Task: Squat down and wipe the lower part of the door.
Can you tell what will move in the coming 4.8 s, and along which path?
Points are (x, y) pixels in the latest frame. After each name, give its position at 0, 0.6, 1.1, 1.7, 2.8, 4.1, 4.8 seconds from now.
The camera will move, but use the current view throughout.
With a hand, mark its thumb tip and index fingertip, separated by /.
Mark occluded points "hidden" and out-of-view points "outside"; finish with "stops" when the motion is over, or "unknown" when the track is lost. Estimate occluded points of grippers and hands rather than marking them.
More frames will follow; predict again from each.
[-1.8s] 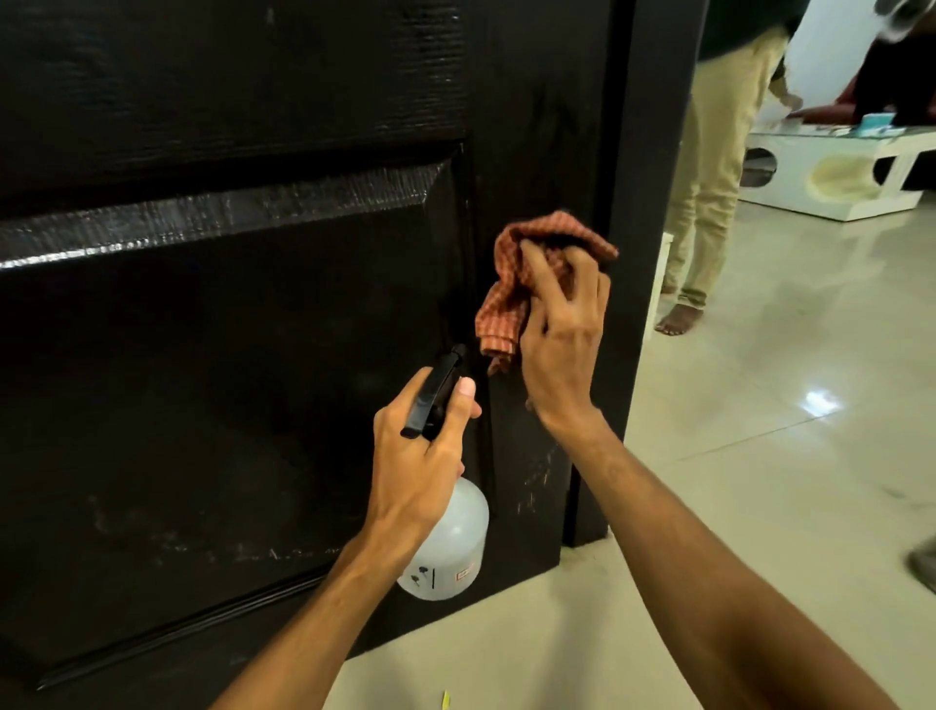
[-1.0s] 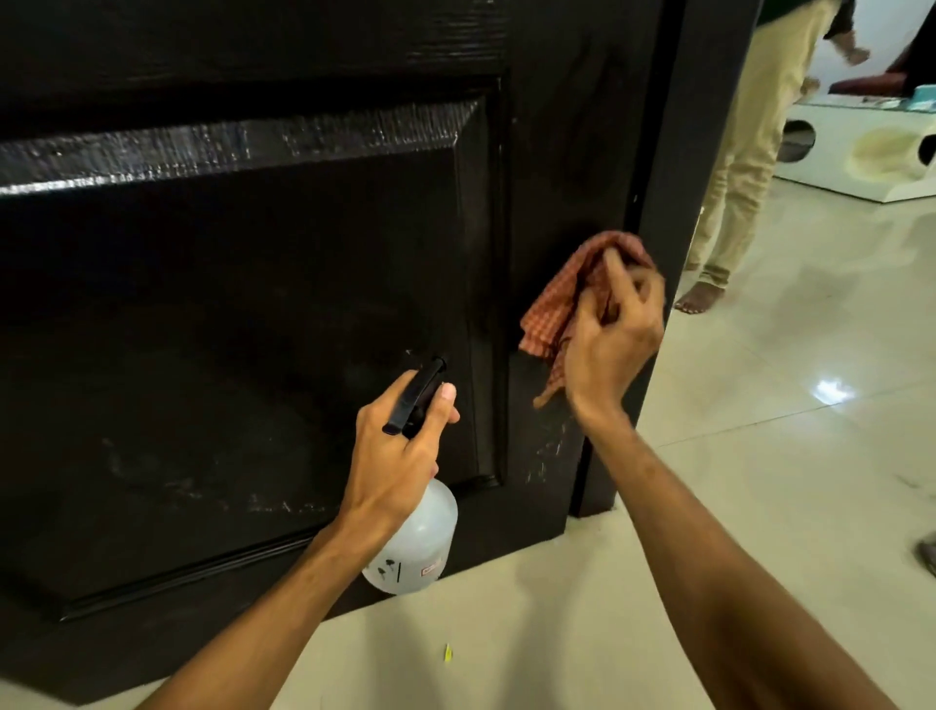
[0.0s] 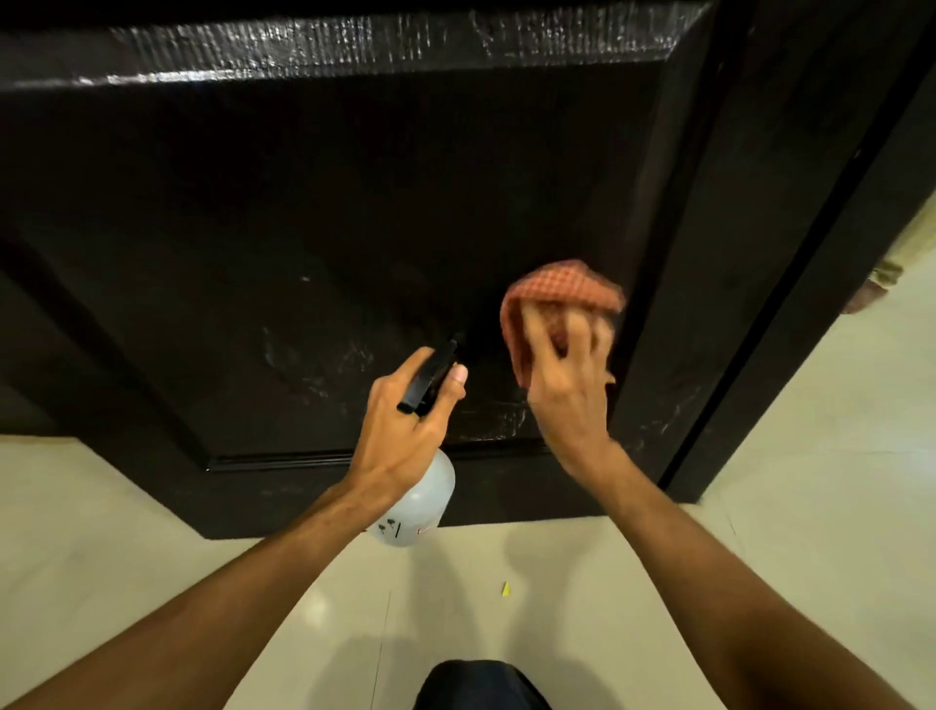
translucent spray bottle with black trigger: (421, 486) (260, 557) (228, 599) (135, 639) (78, 642) (164, 631) (227, 606)
red-orange checkered cloth: (559, 305) (424, 400) (300, 364) (175, 417) (124, 474) (246, 548) (342, 486)
left hand: (460, 367)/(457, 382) (281, 432)/(288, 445) (228, 478)/(239, 484) (111, 513)/(127, 526) (53, 526)/(57, 522) (171, 520)/(172, 517) (240, 496)/(244, 501)
right hand: (551, 336)/(532, 299) (450, 422)/(406, 399) (340, 397)/(301, 352) (228, 445)/(166, 422) (173, 505)/(128, 485) (240, 545)/(206, 529) (383, 504)/(344, 487)

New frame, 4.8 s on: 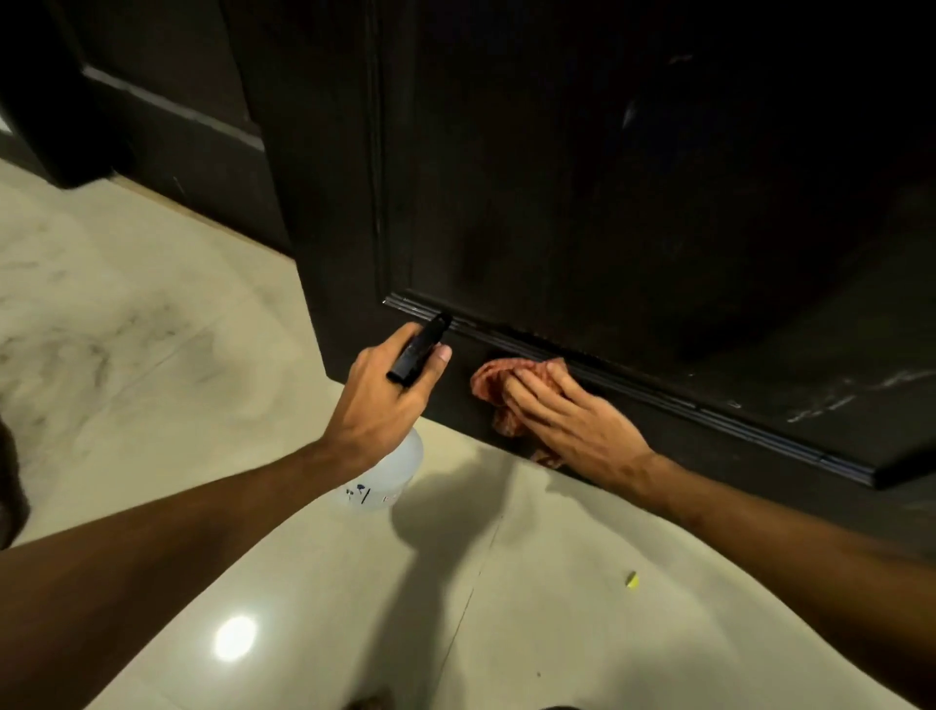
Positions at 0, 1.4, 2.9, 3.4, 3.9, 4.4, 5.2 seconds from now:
translucent spray bottle with black trigger: (392, 461) (545, 498) (712, 573) (760, 590) (709, 555) (641, 516) (556, 495)
red-orange checkered cloth: (512, 386) (564, 457) (855, 553) outside (897, 465) (849, 416) (839, 448)
left hand: (448, 344)/(438, 352) (635, 420)/(625, 423) (838, 529)/(816, 532) (895, 537)/(850, 529) (817, 481)/(782, 490) (723, 424)/(690, 429) (613, 395)/(602, 399)
right hand: (551, 428)/(515, 389) (600, 465)/(588, 448) (813, 518)/(856, 534) (894, 504)/outside (856, 495)/outside (749, 432)/(810, 386) (823, 453)/(900, 464)

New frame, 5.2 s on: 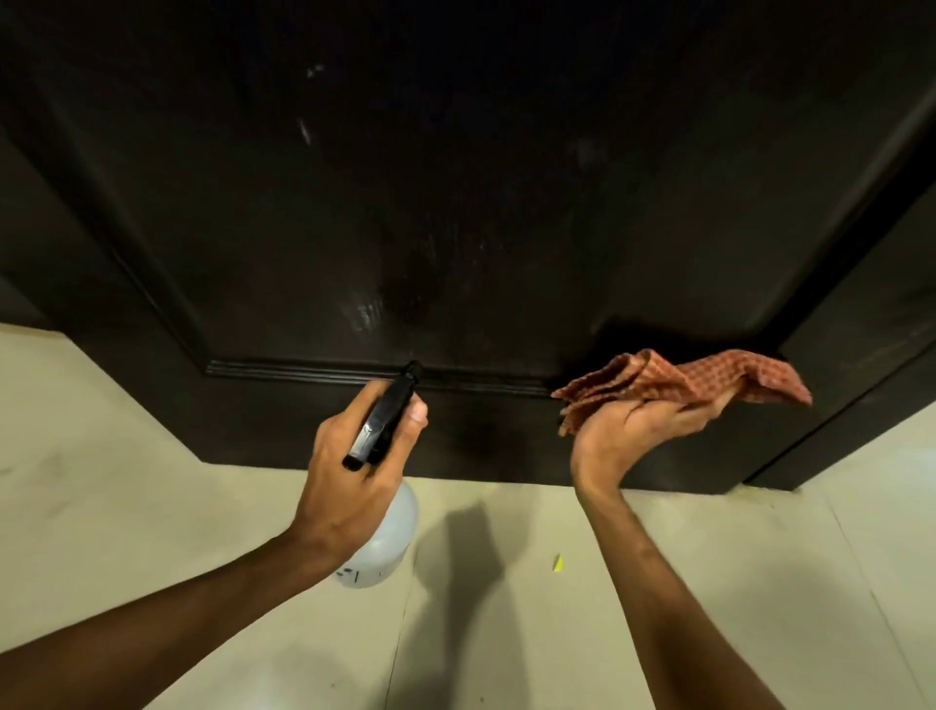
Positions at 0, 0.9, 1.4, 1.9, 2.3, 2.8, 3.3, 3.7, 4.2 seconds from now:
translucent spray bottle with black trigger: (388, 527) (537, 520) (701, 494) (693, 478) (667, 460) (617, 457) (622, 468) (657, 473) (583, 461)
red-orange checkered cloth: (673, 381) (758, 335) (882, 376) (891, 351) (920, 292) (840, 251) (854, 236) (861, 299) (791, 283)
left hand: (420, 405)/(421, 410) (630, 362)/(599, 382) (843, 349)/(785, 376) (823, 346)/(787, 367) (769, 323)/(743, 344) (706, 322)/(685, 339) (721, 318)/(700, 338) (771, 324)/(740, 348) (670, 313)/(654, 330)
right hand: (660, 390)/(722, 379) (741, 346)/(795, 313) (838, 389)/(911, 359) (854, 373)/outside (840, 347)/outside (788, 317)/(838, 252) (817, 302)/(893, 226) (827, 352)/(907, 298) (747, 331)/(808, 265)

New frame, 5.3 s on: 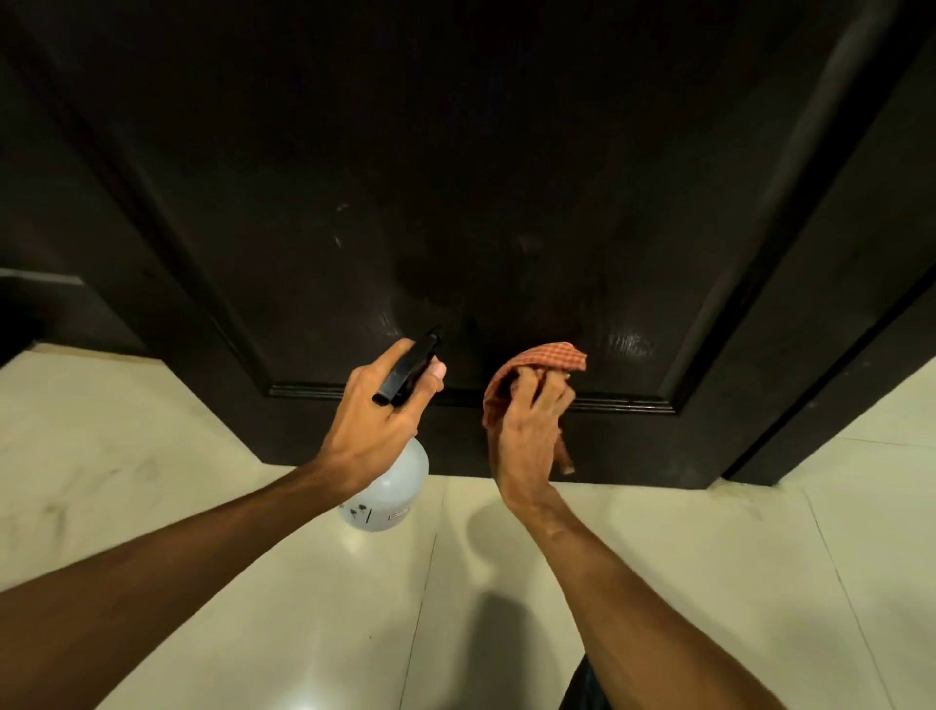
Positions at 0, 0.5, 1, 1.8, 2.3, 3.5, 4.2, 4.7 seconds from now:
translucent spray bottle with black trigger: (392, 477) (357, 500) (248, 530) (190, 540) (138, 543) (177, 430) (121, 387) outside
red-orange checkered cloth: (529, 372) (438, 393) (334, 399) (243, 382) (148, 383) (337, 272) (277, 46) (120, 175)
left hand: (440, 369)/(438, 371) (387, 381)/(389, 388) (273, 420)/(277, 417) (194, 431)/(200, 437) (121, 435)/(133, 432) (177, 292)/(195, 301) (77, 223)/(113, 234) outside
right hand: (503, 418)/(522, 371) (446, 430)/(417, 407) (369, 418)/(350, 402) (284, 402)/(255, 376) (196, 415)/(147, 377) (381, 308)/(353, 259) (280, 124)/(252, 10) (160, 259)/(70, 204)

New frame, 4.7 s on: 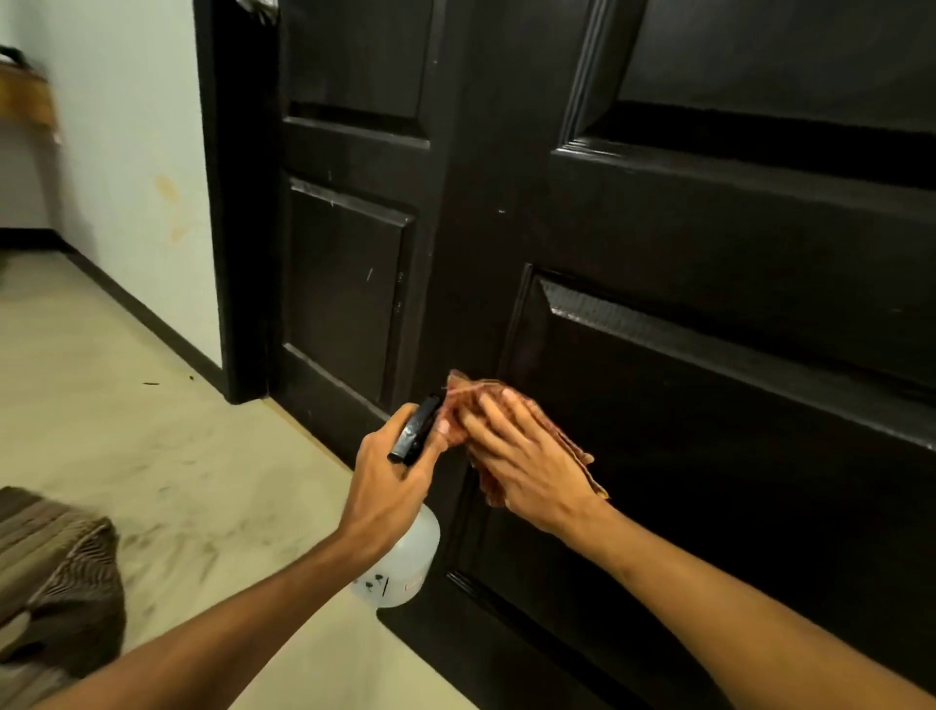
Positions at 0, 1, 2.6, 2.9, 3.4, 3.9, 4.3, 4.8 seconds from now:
translucent spray bottle with black trigger: (405, 545) (489, 491) outside outside outside outside outside (870, 579)
red-orange checkered cloth: (497, 416) (591, 319) outside outside outside outside outside outside
left hand: (446, 429)/(451, 424) (537, 366)/(536, 374) outside outside outside outside outside outside
right hand: (486, 476)/(459, 419) (600, 369)/(599, 331) outside outside outside outside outside outside

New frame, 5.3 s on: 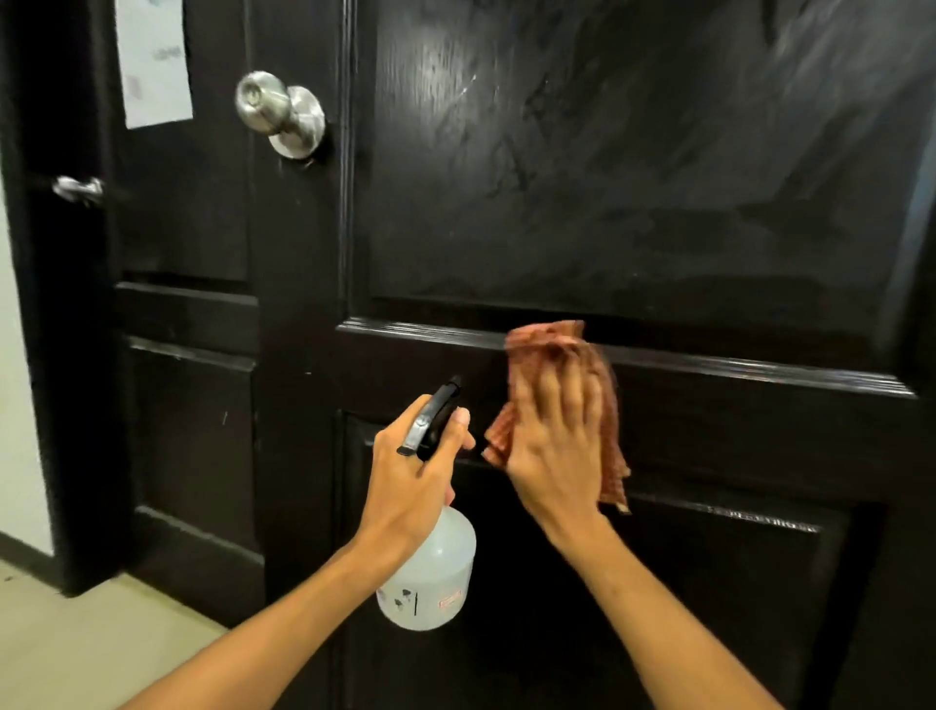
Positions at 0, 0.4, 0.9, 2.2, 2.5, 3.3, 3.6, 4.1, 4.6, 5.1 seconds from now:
translucent spray bottle with black trigger: (434, 547) (301, 527) (204, 507) (636, 525) (727, 539) (503, 457) (372, 409) (258, 343) (198, 268) (263, 179)
red-orange checkered cloth: (556, 375) (427, 364) (296, 315) (859, 386) outside (735, 264) (526, 214) (381, 291) (298, 249) (398, 168)
left hand: (462, 413)/(467, 426) (326, 400)/(332, 420) (229, 388)/(237, 400) (679, 381)/(679, 401) (780, 383)/(779, 406) (536, 318)/(539, 339) (393, 282)/(402, 302) (281, 249)/(290, 268) (222, 187)/(235, 204) (299, 122)/(310, 142)
right hand: (509, 417)/(529, 353) (389, 406)/(404, 342) (299, 364)/(286, 304) (800, 395)/(860, 348) (933, 441)/outside (669, 276)/(707, 219) (482, 242)/(489, 190) (382, 352)/(366, 297) (289, 286)/(251, 248) (411, 199)/(391, 167)

